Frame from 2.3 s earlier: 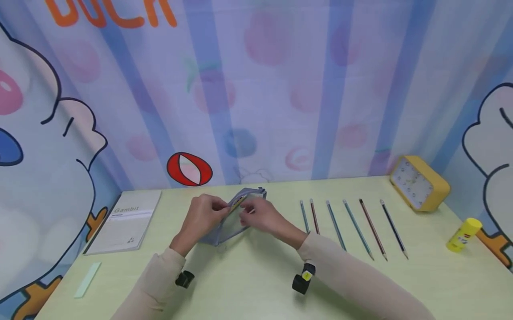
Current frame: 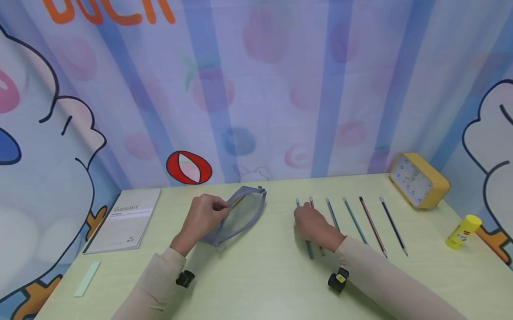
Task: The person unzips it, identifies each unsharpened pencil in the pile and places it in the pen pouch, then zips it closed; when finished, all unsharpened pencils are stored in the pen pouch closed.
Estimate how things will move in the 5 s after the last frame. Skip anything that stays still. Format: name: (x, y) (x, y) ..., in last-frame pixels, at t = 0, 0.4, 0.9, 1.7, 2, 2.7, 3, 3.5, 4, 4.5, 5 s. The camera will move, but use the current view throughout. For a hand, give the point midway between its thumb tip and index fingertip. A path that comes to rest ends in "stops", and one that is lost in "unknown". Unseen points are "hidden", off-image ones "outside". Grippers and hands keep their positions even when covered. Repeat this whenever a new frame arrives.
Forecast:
blue unsharpened pencil: (305, 231) (302, 231) (270, 225) (234, 211) (234, 208) hidden hidden hidden hidden hidden hidden
left hand: (232, 205) (232, 205) (233, 206) (233, 205) (231, 204) (227, 199) (226, 199) (226, 199) (220, 213) (217, 231) (220, 231)
right hand: (295, 218) (294, 218) (263, 210) (236, 206) (239, 200) (229, 236) (223, 240) (226, 235) (228, 232) (227, 228) (231, 228)

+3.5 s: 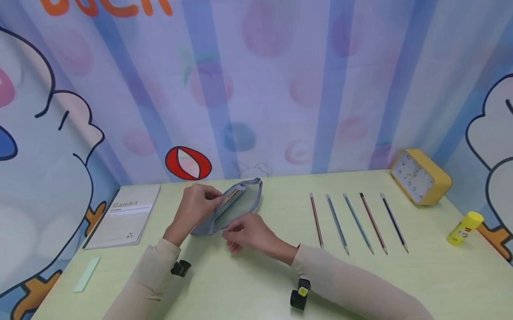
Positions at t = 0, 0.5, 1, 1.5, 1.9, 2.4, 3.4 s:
gray mesh zipper pen pouch: (230, 208) (233, 208) (235, 206) (235, 205) (238, 199) (241, 194) (248, 192)
left hand: (226, 195) (219, 209) (216, 228) (219, 227) (220, 219) (220, 217) (218, 202)
right hand: (226, 231) (227, 228) (226, 224) (230, 224) (233, 210) (255, 188) (291, 176)

